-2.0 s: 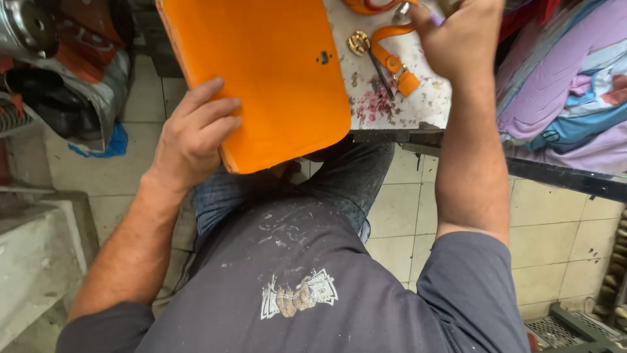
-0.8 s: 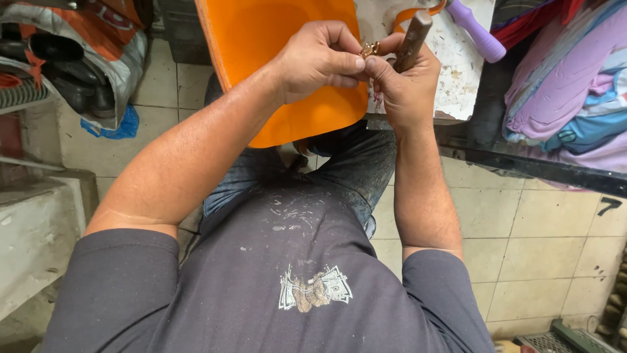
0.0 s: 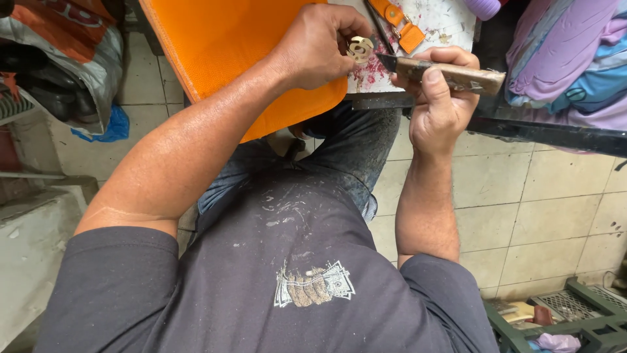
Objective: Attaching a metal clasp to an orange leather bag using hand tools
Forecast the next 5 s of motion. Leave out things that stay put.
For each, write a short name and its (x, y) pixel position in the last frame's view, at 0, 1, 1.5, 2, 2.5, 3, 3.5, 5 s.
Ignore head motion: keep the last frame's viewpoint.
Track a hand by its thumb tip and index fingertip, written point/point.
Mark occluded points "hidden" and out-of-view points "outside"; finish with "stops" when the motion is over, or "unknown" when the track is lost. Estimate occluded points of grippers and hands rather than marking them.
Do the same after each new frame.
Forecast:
wooden-handled knife: (443, 75) (425, 55) (418, 49) (417, 50) (414, 47) (413, 45) (415, 45) (424, 56)
left hand: (351, 60)/(370, 46) (350, 56)/(356, 48) stops
right hand: (431, 70)/(436, 56) (406, 53)/(481, 31) (426, 41)/(450, 39) (424, 47)/(443, 40) (430, 35)/(445, 46) (428, 33)/(443, 34) (427, 32)/(444, 42) (431, 55)/(466, 35)

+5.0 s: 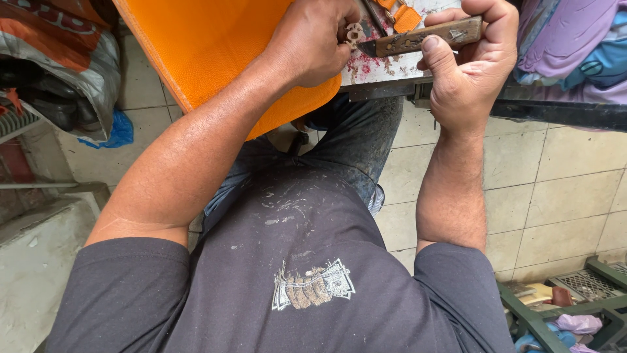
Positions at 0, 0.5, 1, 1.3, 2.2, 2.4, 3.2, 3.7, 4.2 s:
wooden-handled knife: (421, 39) (420, 39) (410, 39) (409, 37) (409, 42) (417, 41) (410, 46) (408, 38) (414, 45)
right hand: (429, 37)/(466, 13) (427, 38)/(463, 13) (426, 12)/(434, 24) (422, 40)/(440, 13) (431, 24)/(440, 36) (422, 49)/(434, 24) (417, 39)/(438, 34) (421, 42)/(438, 32) (422, 55)/(434, 29)

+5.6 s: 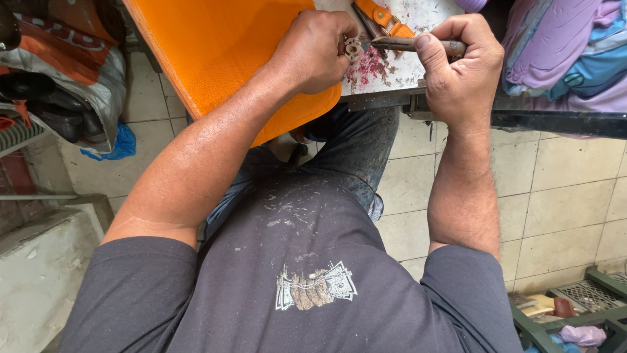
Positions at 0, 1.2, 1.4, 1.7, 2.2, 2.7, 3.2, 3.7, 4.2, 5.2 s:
wooden-handled knife: (409, 45) (408, 39) (405, 39) (406, 38) (407, 44) (407, 61) (396, 75) (395, 77) (407, 73) (409, 64)
right hand: (423, 36)/(435, 40) (409, 50)/(432, 22) (424, 26)/(435, 28) (413, 21)/(442, 14) (411, 48)/(426, 41) (427, 75)/(429, 70) (407, 94)/(413, 82) (406, 93)/(410, 82) (391, 76)/(416, 67) (417, 67)/(430, 75)

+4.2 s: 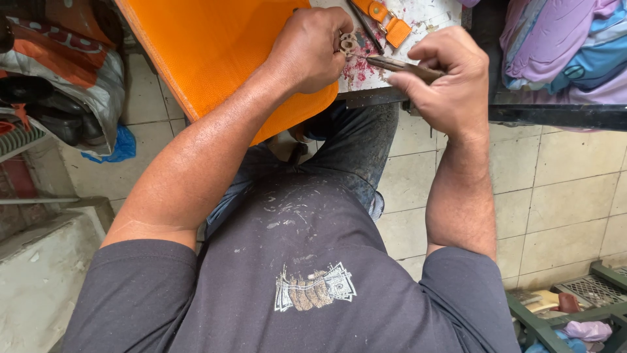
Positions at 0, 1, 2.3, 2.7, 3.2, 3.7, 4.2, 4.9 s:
gold metal clasp: (347, 43) (344, 40) (346, 22) (347, 21) (342, 19) (338, 13) (337, 6) (306, 12)
wooden-handled knife: (404, 68) (405, 59) (424, 9) stops
clasp backing plate: (349, 44) (346, 41) (349, 23) (350, 23) (351, 24) (356, 20) (354, 22) (348, 33)
left hand: (331, 52)/(345, 41) (331, 48)/(342, 40) (330, 35)/(353, 16) (324, 30)/(337, 18) (327, 30)/(337, 20) (323, 27)/(334, 10) (318, 19)/(332, 4) (283, 15)/(297, 12)
right hand: (387, 71)/(412, 61) (413, 61)/(426, 69) (355, 38)/(358, 10) (357, 35)/(360, 16) (361, 32)/(356, 27) (364, 35)/(361, 25) (364, 36)/(362, 22) (340, 35)/(343, 14)

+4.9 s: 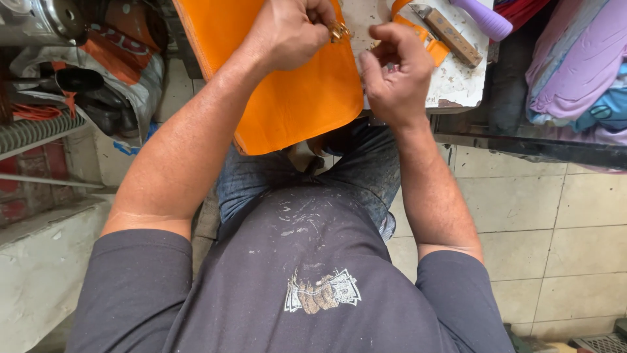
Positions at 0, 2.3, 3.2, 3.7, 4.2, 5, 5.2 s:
orange leather bag: (279, 83) (280, 39) (286, 50) (288, 56) stops
gold metal clasp: (338, 32) (314, 97) (315, 96) (285, 96) (284, 97) (285, 91) (285, 90)
left hand: (317, 33)/(330, 32) outside unknown
right hand: (368, 54)/(373, 36) (327, 94)/(328, 101) (329, 93)/(327, 98) (295, 89)/(295, 96) (299, 102)/(298, 87) (302, 98)/(296, 76) (295, 98)/(293, 78)

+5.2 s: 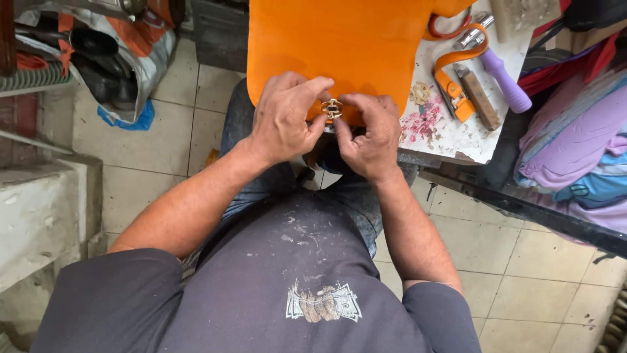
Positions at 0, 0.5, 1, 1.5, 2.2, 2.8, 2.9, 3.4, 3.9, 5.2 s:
left hand: (323, 111)/(330, 82) (323, 112)/(325, 83) (324, 118)/(330, 97) (316, 115)/(337, 92) (322, 124)/(335, 99) (311, 111)/(326, 104) (312, 115)/(327, 99) stops
right hand: (338, 118)/(344, 100) (339, 119)/(343, 105) (340, 126)/(348, 105) (337, 122)/(339, 115) (347, 126)/(348, 135) (443, 105)/(460, 97) (441, 102)/(453, 91) (438, 94)/(437, 89) (445, 96)/(440, 95) (427, 111)/(426, 89)

